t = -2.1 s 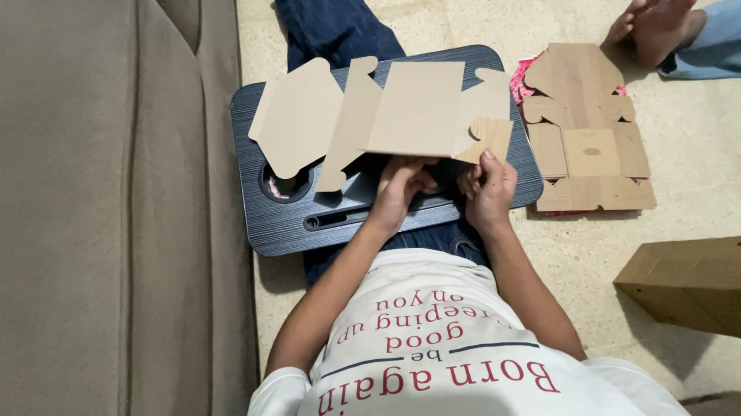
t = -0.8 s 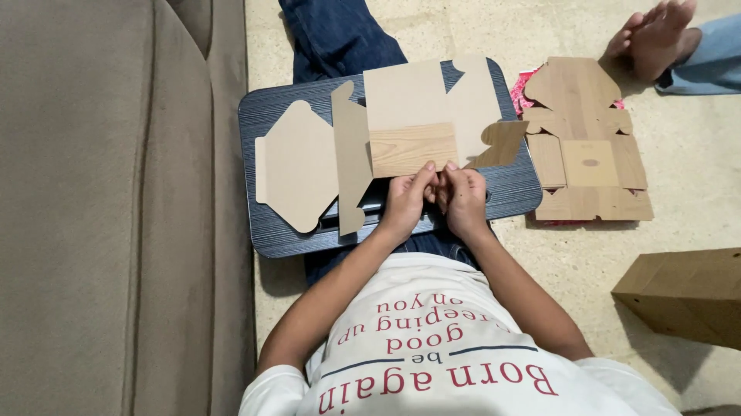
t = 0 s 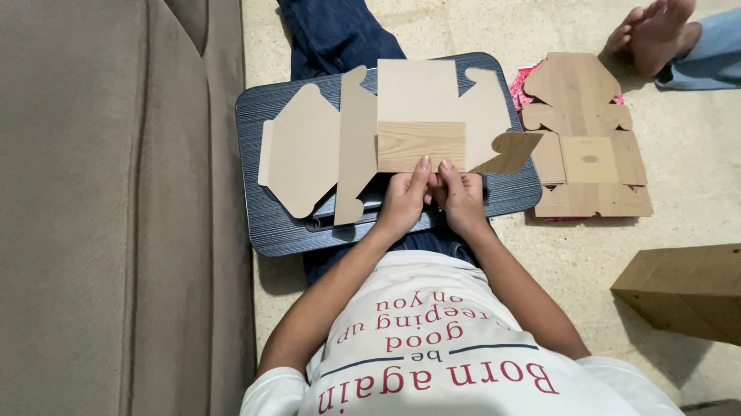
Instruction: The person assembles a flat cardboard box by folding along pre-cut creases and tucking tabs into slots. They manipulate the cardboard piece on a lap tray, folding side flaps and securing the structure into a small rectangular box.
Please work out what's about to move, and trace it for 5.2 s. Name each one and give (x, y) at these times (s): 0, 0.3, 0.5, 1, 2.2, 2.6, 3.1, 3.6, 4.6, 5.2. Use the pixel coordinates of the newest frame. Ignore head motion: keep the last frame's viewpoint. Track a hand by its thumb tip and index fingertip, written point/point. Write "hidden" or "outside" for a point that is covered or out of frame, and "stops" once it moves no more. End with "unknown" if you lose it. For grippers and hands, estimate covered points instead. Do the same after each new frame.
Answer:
wood-grain die-cut cardboard box blank: (388, 139) (396, 139) (397, 139) (407, 129) (436, 137) (440, 138) (449, 138) (451, 137) (455, 133) (459, 133)
left hand: (429, 160)/(439, 186) (417, 155)/(430, 183) (420, 155)/(430, 184) (410, 152)/(427, 182) (422, 168)/(434, 179) (430, 162)/(432, 182) (434, 165)/(439, 186) (431, 163)/(440, 188) (418, 158)/(431, 186) (404, 174)/(411, 178)
right hand: (443, 161)/(437, 194) (453, 155)/(445, 186) (445, 159)/(434, 191) (448, 159)/(434, 190) (469, 154)/(458, 176) (453, 160)/(445, 184) (440, 164)/(437, 184) (443, 165)/(440, 192) (448, 162)/(440, 190) (458, 161)/(452, 184)

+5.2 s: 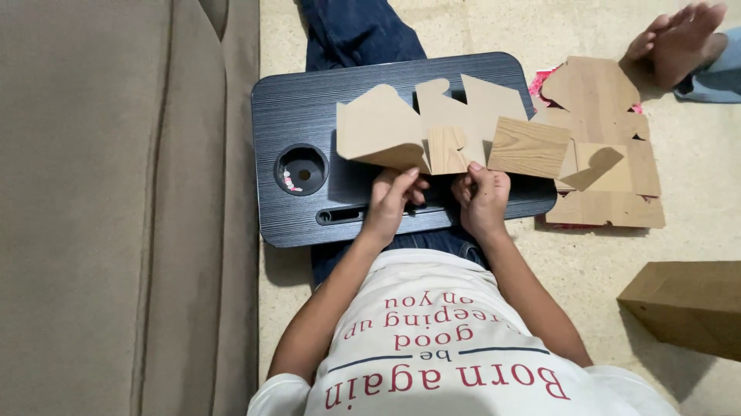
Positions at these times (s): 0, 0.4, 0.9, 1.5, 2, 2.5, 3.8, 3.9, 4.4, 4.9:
wood-grain die-cut cardboard box blank: (475, 133) (468, 136) (458, 122) (459, 118) (464, 115) (468, 115) (401, 126) (409, 122) (461, 125) (474, 115)
left hand: (416, 171)/(424, 176) (411, 164)/(418, 174) (413, 167)/(418, 185) (414, 168)/(424, 186) (408, 165)/(423, 184) (390, 161)/(419, 179) (384, 160)/(399, 135) (426, 179)/(416, 148) (376, 184)/(378, 169) (389, 204)/(399, 176)
right hand: (471, 161)/(464, 184) (456, 159)/(447, 184) (417, 163)/(414, 186) (424, 163)/(429, 196) (425, 159)/(428, 190) (433, 154)/(432, 185) (524, 125)/(524, 108) (497, 148)/(509, 118) (567, 92)/(550, 66) (434, 189)/(428, 181)

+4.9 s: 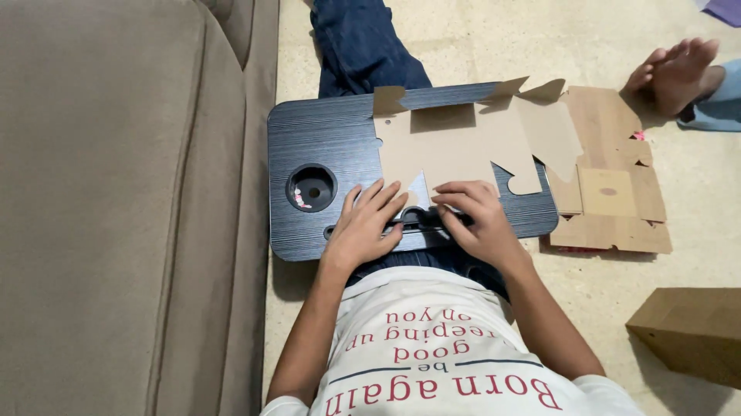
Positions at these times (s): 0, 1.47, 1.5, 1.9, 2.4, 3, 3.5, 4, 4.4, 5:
left hand: (396, 222)/(406, 196) (392, 201)/(384, 167) (393, 201)/(384, 167) (385, 183)/(381, 163) (368, 192)/(382, 157) (381, 166)/(379, 163) (385, 154)/(383, 154) (393, 181)/(394, 185) (425, 190)/(429, 203) (419, 190)/(429, 210)
right hand: (439, 208)/(433, 201) (426, 194)/(406, 171) (424, 194)/(406, 173) (413, 198)/(401, 193) (415, 200)/(401, 192) (420, 231)/(418, 223) (407, 196)/(405, 181) (435, 169)/(424, 195) (446, 170)/(436, 193) (444, 182)/(438, 208)

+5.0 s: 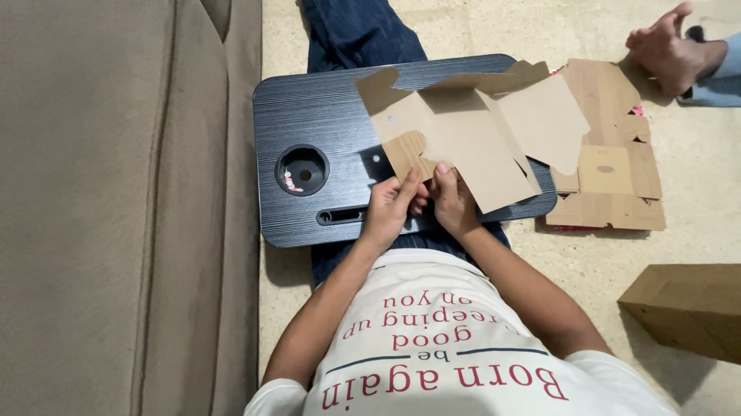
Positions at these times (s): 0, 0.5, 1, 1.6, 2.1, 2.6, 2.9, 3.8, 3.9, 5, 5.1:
wood-grain die-cut cardboard box blank: (484, 127) (487, 133) (481, 137) (472, 126) (467, 127) (463, 127) (464, 127) (443, 133) (440, 130) (424, 134) (420, 133)
left hand: (417, 171)/(427, 192) (400, 168)/(409, 194) (399, 165)/(408, 190) (382, 168)/(386, 196) (424, 168)/(427, 188) (406, 172)/(412, 183) (407, 170)/(416, 194) (392, 163)/(402, 189) (392, 163)/(402, 187) (396, 165)/(412, 183) (392, 164)/(408, 183)
right hand: (442, 162)/(435, 189) (435, 161)/(422, 187) (419, 167)/(417, 192) (429, 162)/(422, 177) (424, 164)/(419, 185) (425, 166)/(420, 183) (425, 167)/(420, 183) (426, 164)/(420, 191) stops

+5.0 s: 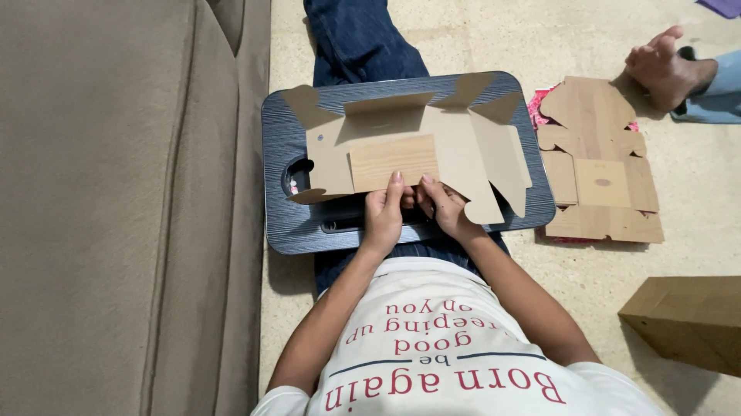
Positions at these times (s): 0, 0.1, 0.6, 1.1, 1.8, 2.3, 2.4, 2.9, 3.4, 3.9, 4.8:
wood-grain die-cut cardboard box blank: (426, 146) (422, 145) (416, 148) (416, 147) (411, 149) (407, 147) (407, 148) (407, 148) (406, 149) (399, 147) (407, 148)
left hand: (398, 175)/(413, 193) (394, 174)/(410, 193) (410, 177)/(416, 194) (407, 178)/(410, 193) (429, 184)/(434, 187) (427, 183)/(432, 189) (421, 185)/(427, 193) (429, 181)/(432, 190) (420, 181)/(424, 194) (413, 178)/(419, 191) (424, 185)/(427, 193)
right hand: (429, 174)/(418, 202) (429, 172)/(419, 201) (415, 174)/(418, 207) (441, 181)/(430, 202) (436, 181)/(431, 213) (438, 179)/(433, 208) (437, 179)/(430, 207) (445, 176)/(431, 203) (448, 178)/(428, 203) (460, 186)/(451, 198) (472, 174)/(465, 195)

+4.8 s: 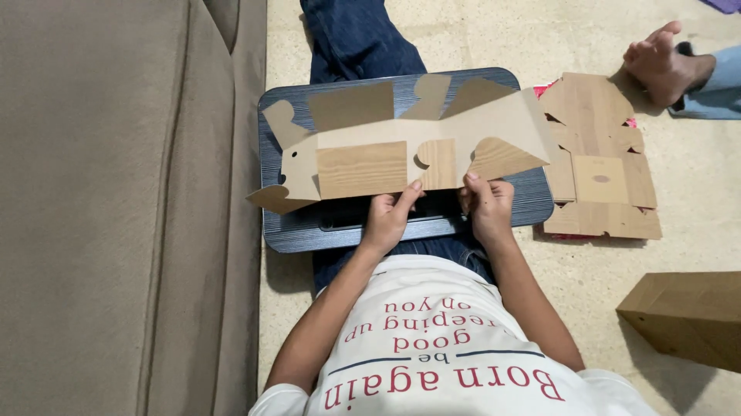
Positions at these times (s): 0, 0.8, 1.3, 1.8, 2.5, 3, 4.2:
wood-grain die-cut cardboard box blank: (403, 147) (401, 146) (398, 144) (391, 144) (392, 142) (395, 132) (383, 130)
left hand: (421, 184)/(423, 192) (419, 184)/(423, 191) (414, 182)/(418, 190) (405, 177)/(413, 189) (399, 166)/(405, 179) (452, 165)/(450, 175) (462, 172)/(487, 136)
right hand: (469, 172)/(462, 194) (491, 170)/(477, 193) (508, 168)/(491, 193) (523, 172)/(504, 194) (532, 167)/(526, 186) (507, 174)/(510, 171) (486, 168)/(488, 163)

